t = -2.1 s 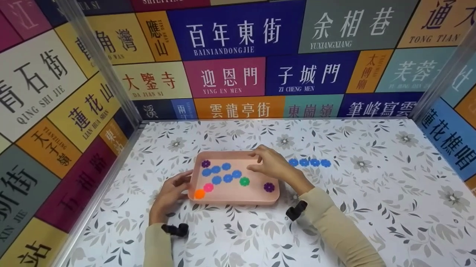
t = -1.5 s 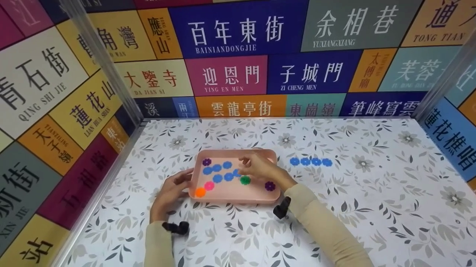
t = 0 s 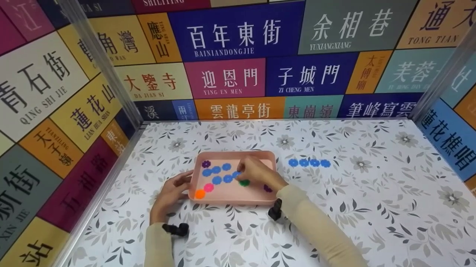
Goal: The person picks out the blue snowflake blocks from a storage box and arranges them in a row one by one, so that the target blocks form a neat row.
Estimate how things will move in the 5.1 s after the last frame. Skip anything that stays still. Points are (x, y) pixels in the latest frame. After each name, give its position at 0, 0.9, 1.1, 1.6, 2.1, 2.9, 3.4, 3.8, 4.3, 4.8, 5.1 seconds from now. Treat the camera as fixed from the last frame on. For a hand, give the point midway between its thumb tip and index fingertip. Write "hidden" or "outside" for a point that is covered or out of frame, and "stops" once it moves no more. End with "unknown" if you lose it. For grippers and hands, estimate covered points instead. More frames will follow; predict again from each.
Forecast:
blue snowflake block: (236, 175) (247, 162) (255, 158) (282, 152) (310, 154) (335, 162) stops
right hand: (242, 173) (252, 160) (260, 156) (287, 150) (316, 152) (341, 160) (341, 160) (336, 154) (300, 153) (264, 160) (249, 166)

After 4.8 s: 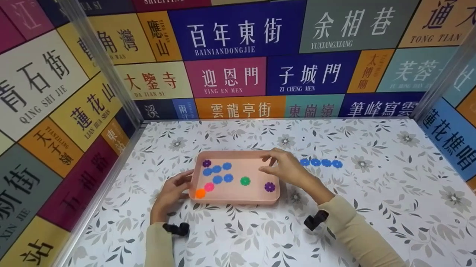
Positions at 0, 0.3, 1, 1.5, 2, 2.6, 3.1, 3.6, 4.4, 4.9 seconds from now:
blue snowflake block: (228, 178) (228, 178) (228, 178) (228, 177) (227, 178) (228, 178) (229, 177) (238, 170) (268, 165) (293, 157)
right hand: (265, 160) (250, 165) (235, 172) (233, 175) (232, 174) (233, 175) (234, 175) (243, 168) (273, 163) (297, 156)

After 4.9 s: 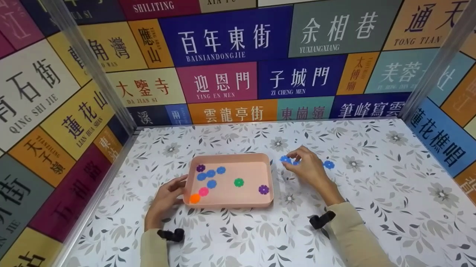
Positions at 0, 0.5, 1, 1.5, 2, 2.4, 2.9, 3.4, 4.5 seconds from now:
blue snowflake block: (286, 159) (310, 158) (332, 158) (340, 162) (339, 165) stops
right hand: (290, 158) (314, 155) (337, 155) (344, 160) (344, 162) (341, 158) (320, 142) (286, 150) (240, 167)

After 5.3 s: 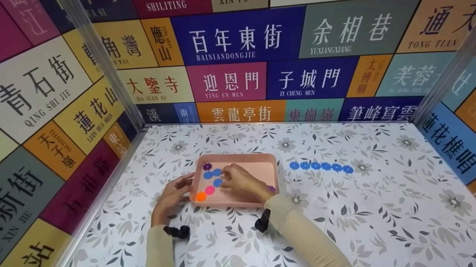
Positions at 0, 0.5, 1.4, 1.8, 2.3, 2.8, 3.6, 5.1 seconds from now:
blue snowflake block: (218, 182) (217, 183) (218, 184) (218, 184) (222, 195) (222, 195) (222, 193) (264, 169)
right hand: (225, 177) (222, 179) (224, 181) (225, 181) (226, 179) (227, 191) (228, 191) (269, 168)

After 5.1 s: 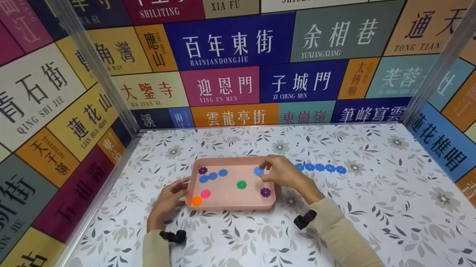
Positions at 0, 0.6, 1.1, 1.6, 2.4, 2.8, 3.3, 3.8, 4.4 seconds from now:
blue snowflake block: (259, 171) (288, 162) (320, 155) (338, 159) (351, 168) stops
right hand: (264, 170) (293, 160) (325, 154) (343, 158) (355, 167) (355, 167) (352, 160) (326, 150) (297, 154)

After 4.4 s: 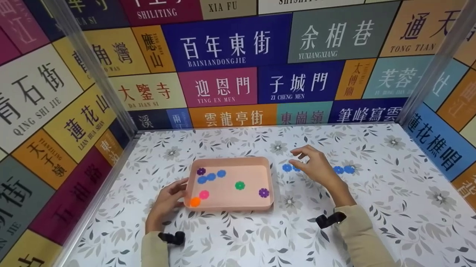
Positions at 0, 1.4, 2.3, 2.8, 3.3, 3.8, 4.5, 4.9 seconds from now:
right hand: (294, 154) (243, 167) (228, 166) (225, 168) stops

